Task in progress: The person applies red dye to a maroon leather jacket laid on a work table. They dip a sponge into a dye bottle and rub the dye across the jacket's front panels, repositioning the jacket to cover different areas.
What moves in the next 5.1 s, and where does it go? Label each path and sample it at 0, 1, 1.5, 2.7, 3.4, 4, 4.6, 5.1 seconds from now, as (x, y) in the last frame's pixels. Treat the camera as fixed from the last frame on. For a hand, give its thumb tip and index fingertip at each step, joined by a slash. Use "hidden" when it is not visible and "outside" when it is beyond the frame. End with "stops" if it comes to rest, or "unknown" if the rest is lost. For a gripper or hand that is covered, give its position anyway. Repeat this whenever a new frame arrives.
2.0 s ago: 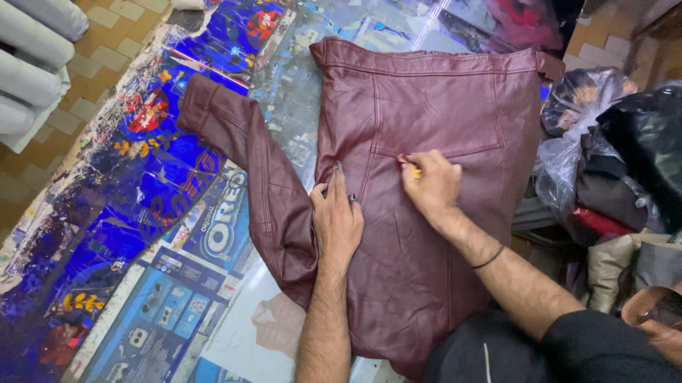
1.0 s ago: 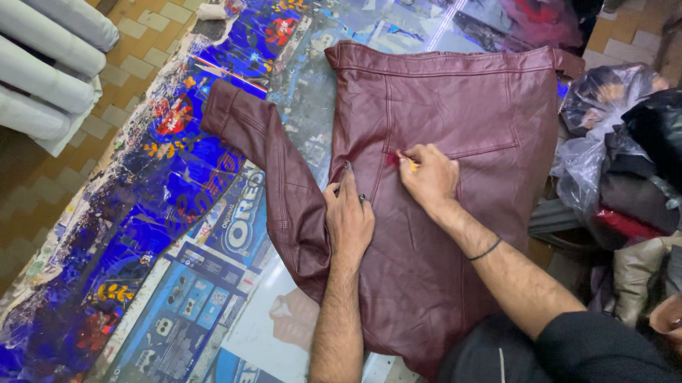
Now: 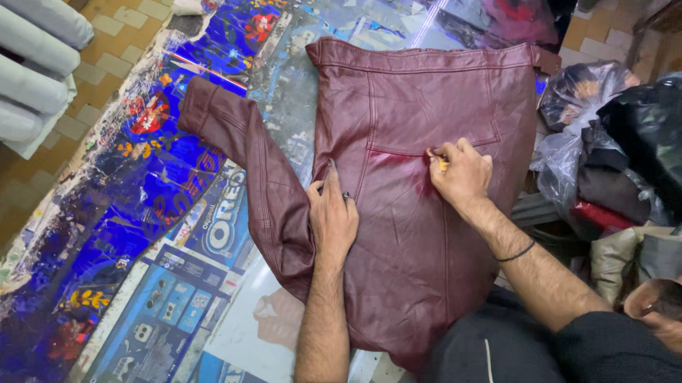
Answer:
orange sponge stained with red dye: (439, 163) (424, 180) (430, 199) (494, 261) (485, 304) (464, 325) (468, 181) (472, 145)
left hand: (347, 199)/(332, 165) (336, 191)/(319, 155) (333, 189)/(318, 153) (494, 334)/(457, 296) (457, 345)/(434, 315) (437, 338)/(415, 306) (436, 329)/(416, 296) (445, 274)/(426, 256)
right hand: (431, 161)/(436, 157) (440, 190)/(423, 184) (447, 209)/(430, 204) (514, 279)/(500, 274) (495, 318)/(483, 311) (488, 336)/(467, 335) (481, 202)/(463, 200) (494, 146)/(474, 150)

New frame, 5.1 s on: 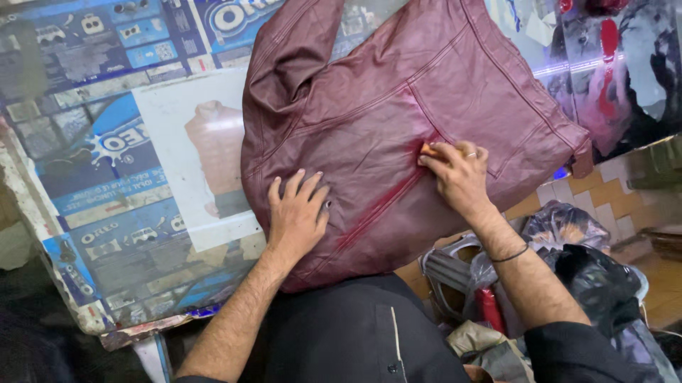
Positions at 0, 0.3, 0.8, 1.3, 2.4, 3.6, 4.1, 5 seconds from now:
maroon leather jacket: (392, 154) (403, 154) (418, 128) (439, 102) (441, 65) (430, 93) (418, 97) (419, 93)
orange sponge stained with red dye: (428, 151) (468, 135) (545, 108) (533, 102) (353, 174) (309, 189) (275, 198) (252, 184)
left hand: (326, 210)/(326, 188) (317, 127)/(277, 98) (330, 35)/outside (357, 143)/(352, 123) (356, 201)/(320, 162) (275, 205)/(232, 193) (259, 213)/(223, 198) (249, 199)/(221, 195)
right hand: (441, 166)/(426, 155) (472, 149)/(462, 141) (561, 109)/(558, 100) (532, 108)/(549, 91) (380, 180)/(366, 187) (323, 191)/(307, 193) (292, 212)/(276, 206) (281, 198)/(252, 194)

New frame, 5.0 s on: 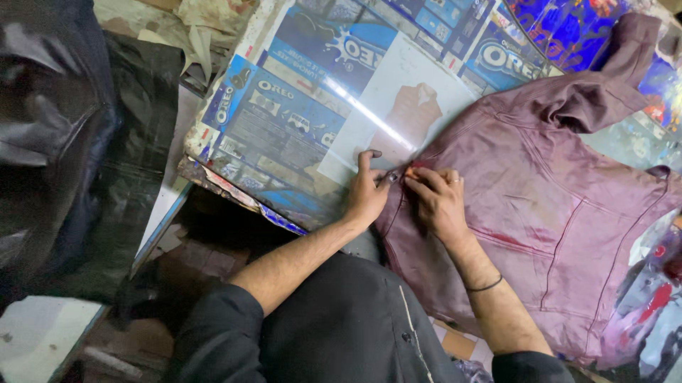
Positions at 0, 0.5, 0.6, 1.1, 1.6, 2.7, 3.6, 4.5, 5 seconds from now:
maroon leather jacket: (527, 218) (541, 216) (541, 215) (548, 212) (551, 215) (557, 220) (570, 227) (580, 221) (586, 215)
orange sponge stained with red dye: (416, 172) (444, 167) (431, 163) (500, 142) (493, 149) (469, 139) (506, 127) (495, 149) (509, 115)
left hand: (390, 176)/(376, 155) (397, 177)/(388, 155) (394, 177)/(387, 157) (401, 165)/(401, 151) (448, 130)/(440, 128) (444, 131)/(441, 137) (456, 128)/(458, 132) (452, 119)/(450, 116) (467, 103)/(473, 85)
right hand: (420, 199)/(411, 178) (437, 181)/(440, 170) (432, 173)/(430, 162) (484, 154)/(494, 146) (479, 161)/(490, 150) (463, 150)/(467, 138) (484, 140)/(493, 130) (490, 165)/(499, 153) (497, 127)/(505, 113)

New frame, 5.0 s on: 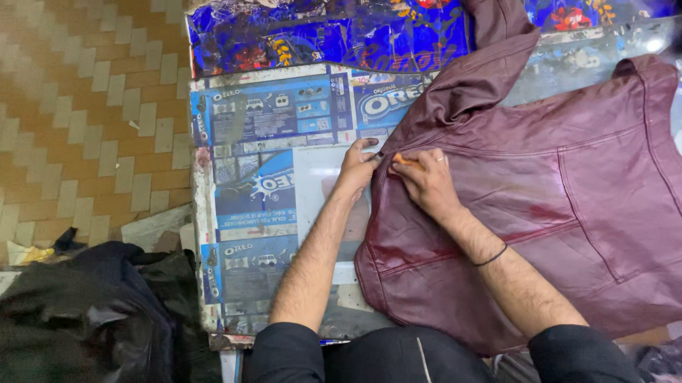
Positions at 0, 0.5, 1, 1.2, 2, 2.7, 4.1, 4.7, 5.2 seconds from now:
maroon leather jacket: (527, 200) (527, 202) (529, 203) (531, 203) (542, 203) (517, 225) stops
orange sponge stained with red dye: (401, 161) (396, 146) (387, 156) (370, 205) (378, 243) (385, 269) (661, 259) outside outside
left hand: (382, 158)/(379, 140) (375, 161)/(373, 143) (376, 160)/(371, 144) (376, 161)/(370, 141) (373, 218)/(364, 195) (358, 231)/(352, 214) (397, 312)/(374, 301) (449, 318)/(438, 313) (444, 310)/(426, 301)
right hand: (401, 174)/(395, 163) (395, 163)/(390, 155) (390, 169)/(386, 159) (378, 216)/(368, 205) (382, 250)/(374, 242) (396, 284)/(383, 274) (656, 269)/(651, 260) outside outside

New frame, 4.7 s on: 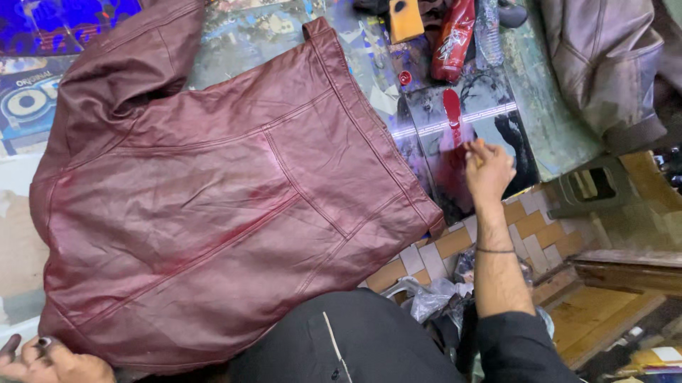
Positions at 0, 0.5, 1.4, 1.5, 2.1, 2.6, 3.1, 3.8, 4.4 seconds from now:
orange sponge stained with red dye: (475, 148) (476, 124) (338, 215) (323, 219) (245, 224) (173, 189) (186, 197) (168, 174) (153, 162)
left hand: (55, 343)/(53, 340) (60, 334)/(35, 331) (33, 359)/outside (41, 320)/(24, 306) (70, 212)/(51, 167) (63, 239)/(50, 176) (61, 223)/(56, 166) (48, 218)/(39, 149) (53, 221)/(44, 148)
right hand: (468, 156)/(472, 146) (475, 135)/(479, 124) (358, 218)/(348, 200) (342, 220)/(330, 206) (255, 231)/(261, 214) (163, 206)/(158, 197) (175, 212)/(171, 214) (165, 183)/(164, 180) (164, 177)/(154, 169)

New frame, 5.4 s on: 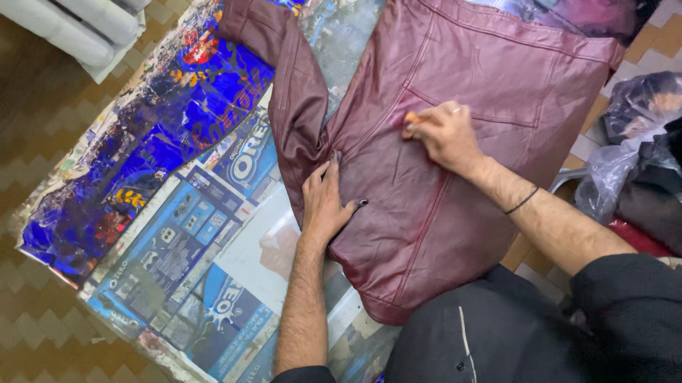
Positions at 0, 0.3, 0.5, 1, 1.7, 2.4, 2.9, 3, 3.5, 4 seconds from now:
orange sponge stained with red dye: (410, 122) (381, 135) (381, 125) (440, 117) (405, 132) (383, 127) (441, 145) (463, 112) (439, 90) (514, 66)
left hand: (361, 202)/(332, 154) (365, 203)/(332, 152) (363, 202)/(332, 152) (357, 205)/(347, 160) (373, 214)/(344, 168) (370, 213)/(340, 167) (400, 222)/(375, 183) (405, 220)/(377, 182) (427, 208)/(399, 166) (443, 187)/(431, 154)
right hand: (420, 132)/(412, 129) (403, 129)/(390, 127) (389, 131)/(382, 126) (446, 137)/(435, 131) (415, 141)/(405, 139) (394, 137)/(386, 130) (459, 147)/(447, 143) (462, 130)/(453, 129) (455, 90)/(439, 92) (528, 81)/(513, 82)

